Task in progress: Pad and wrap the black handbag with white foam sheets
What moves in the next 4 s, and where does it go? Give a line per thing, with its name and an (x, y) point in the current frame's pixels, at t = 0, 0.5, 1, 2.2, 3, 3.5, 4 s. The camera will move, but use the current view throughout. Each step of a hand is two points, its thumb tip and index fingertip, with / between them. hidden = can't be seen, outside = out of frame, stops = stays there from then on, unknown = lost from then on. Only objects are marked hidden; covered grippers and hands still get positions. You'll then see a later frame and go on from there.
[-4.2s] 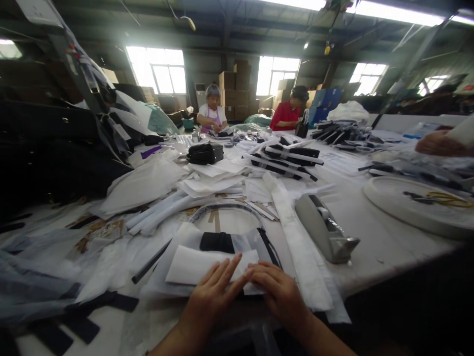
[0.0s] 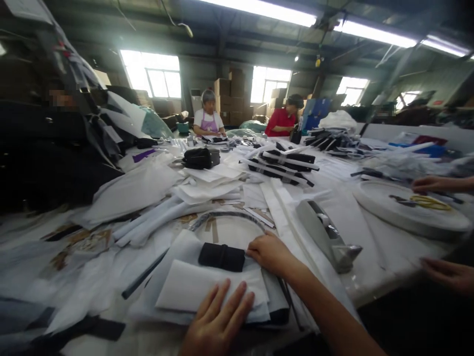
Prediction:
translucent white wrapping strip: (253, 272) (252, 267) (253, 277) (253, 277) (248, 269) (248, 284) (251, 282)
left hand: (231, 312)/(252, 296) (237, 320)/(252, 298) (236, 317)/(252, 294) (237, 313)/(254, 292) (237, 311)/(250, 292) (236, 311)/(251, 290) (239, 317)/(256, 299)
right hand: (247, 250)/(250, 256) (250, 261)/(240, 252) outside outside (262, 295)/(243, 289) (268, 329)/(253, 324) outside/(260, 347)

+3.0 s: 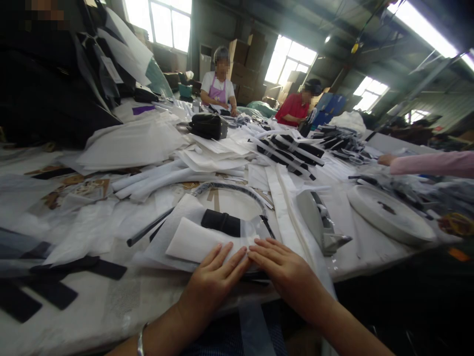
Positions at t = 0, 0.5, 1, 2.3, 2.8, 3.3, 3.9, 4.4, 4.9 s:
translucent white wrapping strip: (251, 239) (253, 251) (253, 250) (255, 259) (254, 254) (256, 253) (256, 253) (256, 262) (252, 249)
left hand: (237, 271)/(251, 258) (238, 271)/(254, 256) (240, 276)/(258, 264) (239, 278)/(258, 269) (238, 280)/(254, 268) (236, 279)/(253, 267) (239, 281)/(259, 271) (243, 285)/(256, 270) (239, 277)/(249, 266)
right hand: (265, 262)/(247, 254) (273, 288)/(258, 283) (278, 315)/(257, 300) (282, 324)/(266, 314) (274, 298)/(262, 293) (268, 332)/(262, 336) outside (272, 280)/(261, 283) (254, 246)/(253, 253)

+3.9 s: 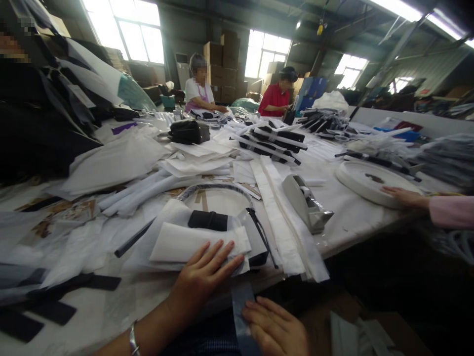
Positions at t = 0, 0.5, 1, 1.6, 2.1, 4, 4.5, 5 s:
translucent white wrapping strip: (238, 241) (238, 250) (240, 240) (239, 235) (239, 231) (240, 237) stops
left hand: (225, 270)/(242, 258) (230, 273)/(241, 258) (224, 267)/(234, 256) (224, 267)/(236, 253) (228, 266)/(239, 254) (214, 260)/(241, 251) unknown
right hand: (261, 333)/(252, 336) (248, 262)/(238, 267) (238, 236)/(238, 242) (236, 236)/(241, 237) (238, 232)/(241, 234) unknown

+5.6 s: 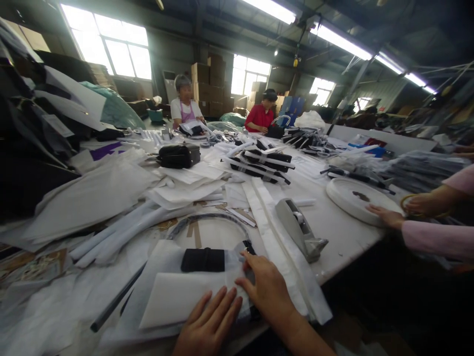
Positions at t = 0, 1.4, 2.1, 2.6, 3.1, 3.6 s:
black handbag covered in white foam: (197, 281) (197, 281) (197, 281) (197, 281) (197, 278) (184, 265)
translucent white wrapping strip: (236, 271) (393, 190) hidden hidden hidden hidden
translucent white wrapping strip: hidden hidden (292, 262) (295, 259) (300, 272) (249, 289)
right hand: (240, 279)/(240, 253) (415, 140)/(413, 148) (313, 201)/(314, 196) (306, 286)/(303, 267) (303, 266)/(299, 269) (253, 314)/(242, 302)

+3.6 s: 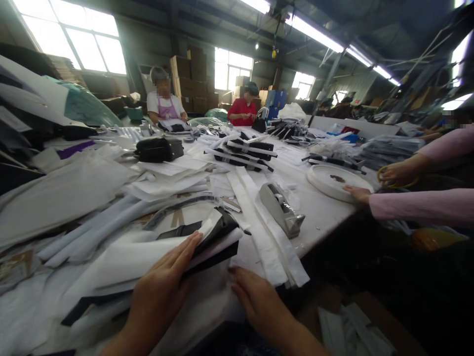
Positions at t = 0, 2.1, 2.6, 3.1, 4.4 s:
black handbag covered in white foam: (167, 252) (179, 259) stops
translucent white wrapping strip: (234, 267) (210, 212) (209, 205) (213, 221) (213, 248)
right hand: (235, 285)/(225, 277) (202, 214)/(207, 213) (200, 216)/(203, 205) (204, 223)/(207, 227) (222, 263)/(208, 263)

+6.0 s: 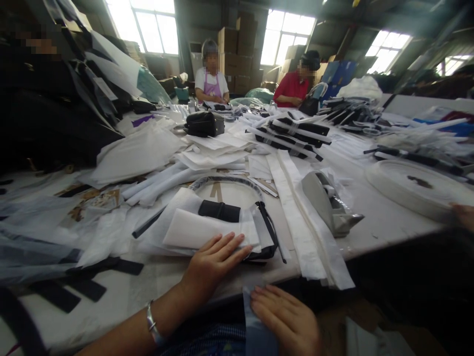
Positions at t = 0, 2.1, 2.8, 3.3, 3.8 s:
right hand: (270, 321)/(253, 308) outside unknown

